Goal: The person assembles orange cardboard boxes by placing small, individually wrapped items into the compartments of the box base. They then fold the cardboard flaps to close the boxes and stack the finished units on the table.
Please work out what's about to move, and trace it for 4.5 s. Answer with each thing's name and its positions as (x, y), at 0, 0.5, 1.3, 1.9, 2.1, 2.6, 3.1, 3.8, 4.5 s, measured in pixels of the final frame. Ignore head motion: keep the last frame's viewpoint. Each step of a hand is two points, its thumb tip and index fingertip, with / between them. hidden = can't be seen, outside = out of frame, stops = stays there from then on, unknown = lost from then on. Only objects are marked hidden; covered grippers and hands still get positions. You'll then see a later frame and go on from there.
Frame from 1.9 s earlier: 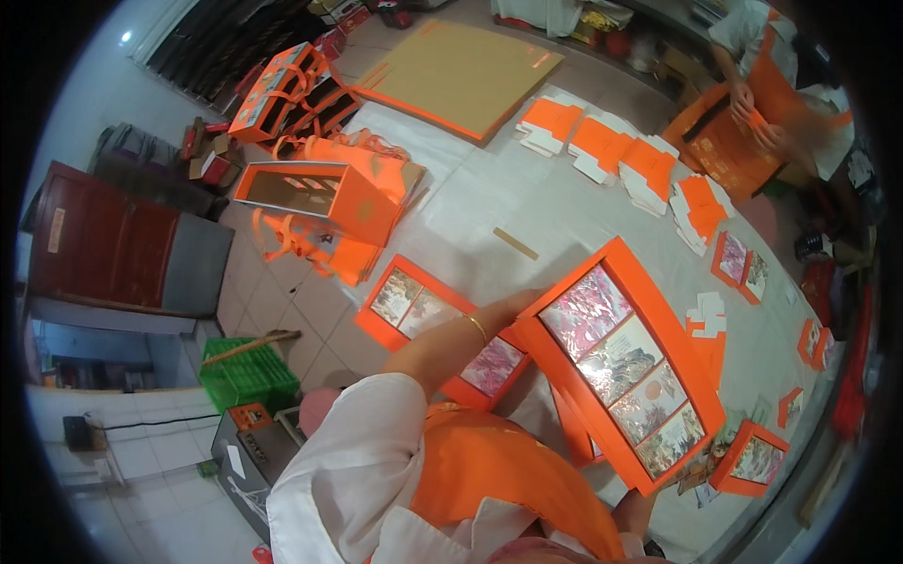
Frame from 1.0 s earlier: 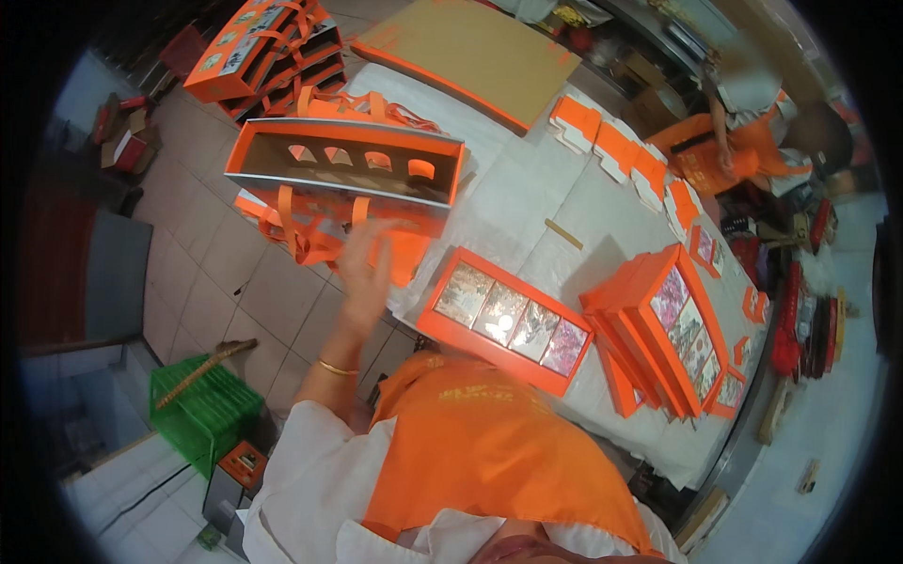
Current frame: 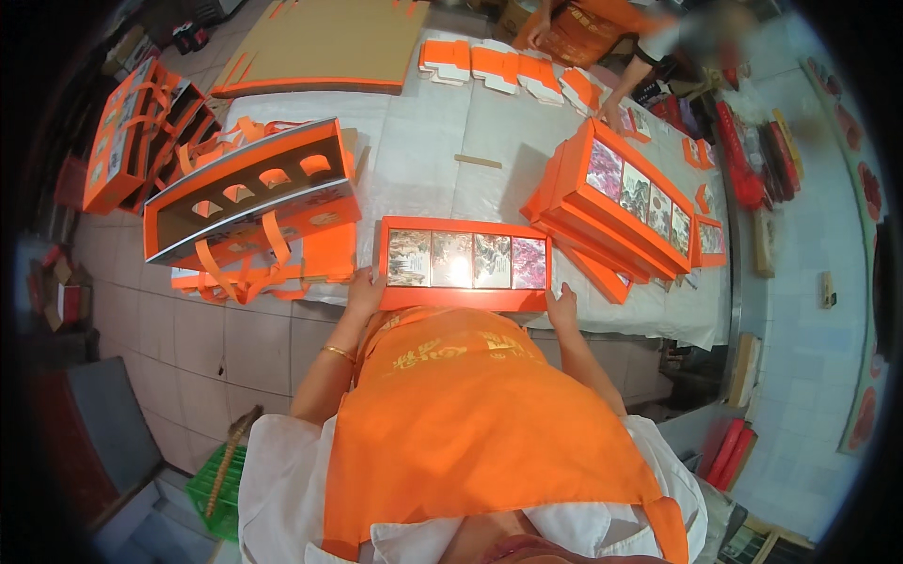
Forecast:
stack of orange gift boxes: (621, 202) (621, 202) (621, 202) (621, 202) (621, 202) (604, 209) (603, 207) (604, 227) (577, 246)
left hand: (384, 275)/(372, 268) (382, 289)/(371, 282) (375, 288)/(360, 291) (374, 278)/(355, 273) (426, 249)/(416, 243) (536, 146)/(536, 160) (531, 157)/(532, 169) (525, 160)/(525, 173) (440, 172)/(430, 182)
right hand: (547, 288)/(562, 282) (520, 281)/(527, 282) (514, 287)/(524, 289) (554, 296)/(551, 294) (628, 309)/(622, 309) unknown

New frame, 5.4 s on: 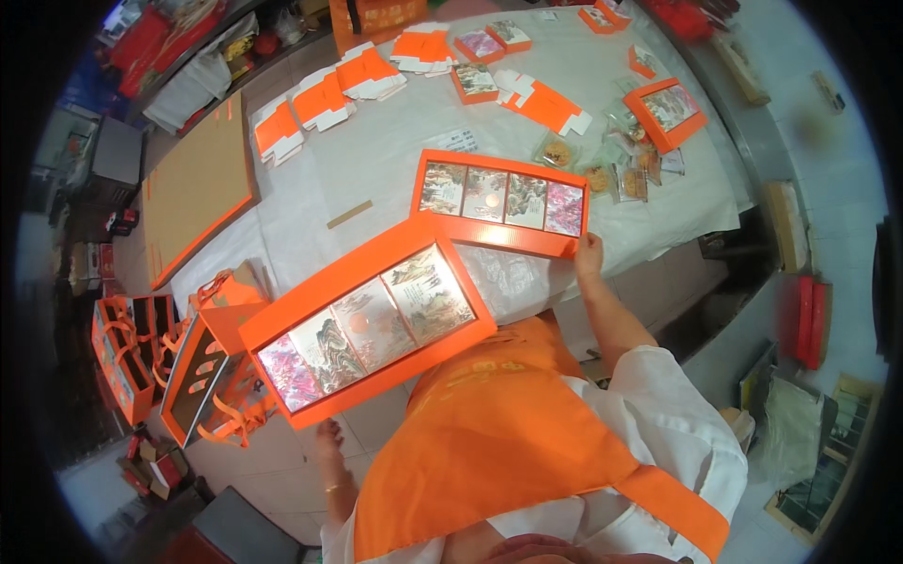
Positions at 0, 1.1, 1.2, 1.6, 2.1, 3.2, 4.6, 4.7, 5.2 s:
orange box with four picture packs: (501, 202) (522, 181) (532, 175) (527, 150) (272, 334) (194, 361) (170, 434) (178, 419) (176, 408)
orange gift bag with windows: (209, 364) (209, 364) (209, 364) (209, 364) (209, 364) (209, 364) (308, 342) stops
left hand: (324, 418)/(330, 417) (512, 300)/(506, 294) (515, 295)/(508, 287) (515, 277)/(508, 263) (266, 405)/(258, 370) (221, 363)/(223, 351) (268, 373)/(258, 369) (266, 373)/(257, 368) (258, 383)/(246, 384)
right hand: (579, 233)/(582, 232) (571, 192)/(566, 189) (586, 185)/(579, 180) (633, 153)/(621, 151) (471, 174)/(458, 176) (301, 337)/(247, 344) (257, 337)/(209, 330) (264, 325)/(222, 313) (262, 322)/(221, 305)

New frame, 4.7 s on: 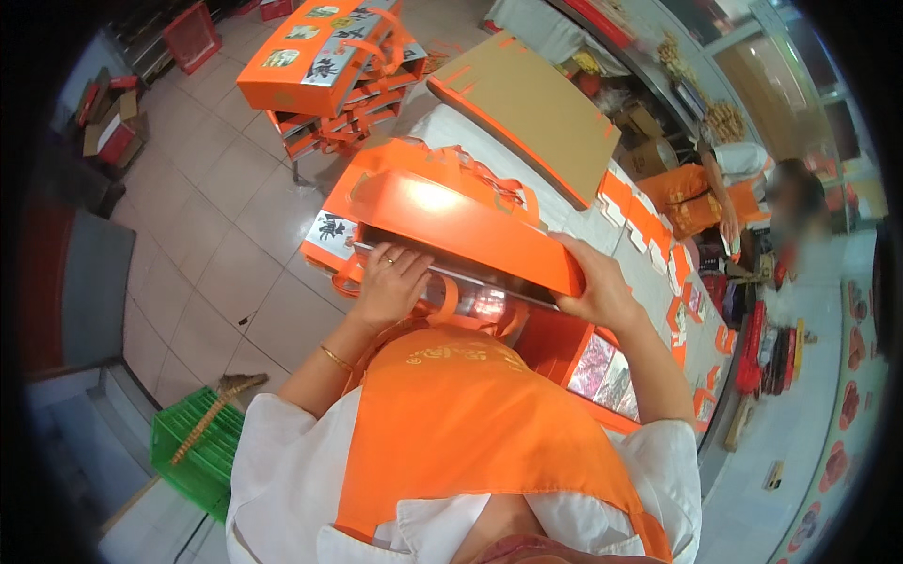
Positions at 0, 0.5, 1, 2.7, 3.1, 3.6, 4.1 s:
orange box with four picture packs: (466, 233) (473, 231) (477, 237) (468, 223) (467, 233) (484, 251) (505, 249)
orange gift bag with windows: (454, 289) (453, 288) (457, 288) (459, 272) (478, 257) (471, 271) (469, 269)
left hand: (427, 275)/(427, 260) (395, 263)/(384, 246) (388, 250)/(384, 247) (380, 234)/(376, 231) (408, 227)/(415, 188) (430, 255)/(474, 204) (428, 239)/(468, 202)
right hand: (564, 293)/(555, 236) (570, 292)/(562, 232) (566, 296)/(562, 239) (547, 265)/(544, 209) (507, 271)/(502, 226) (487, 275)/(489, 237) (551, 291)/(556, 281)

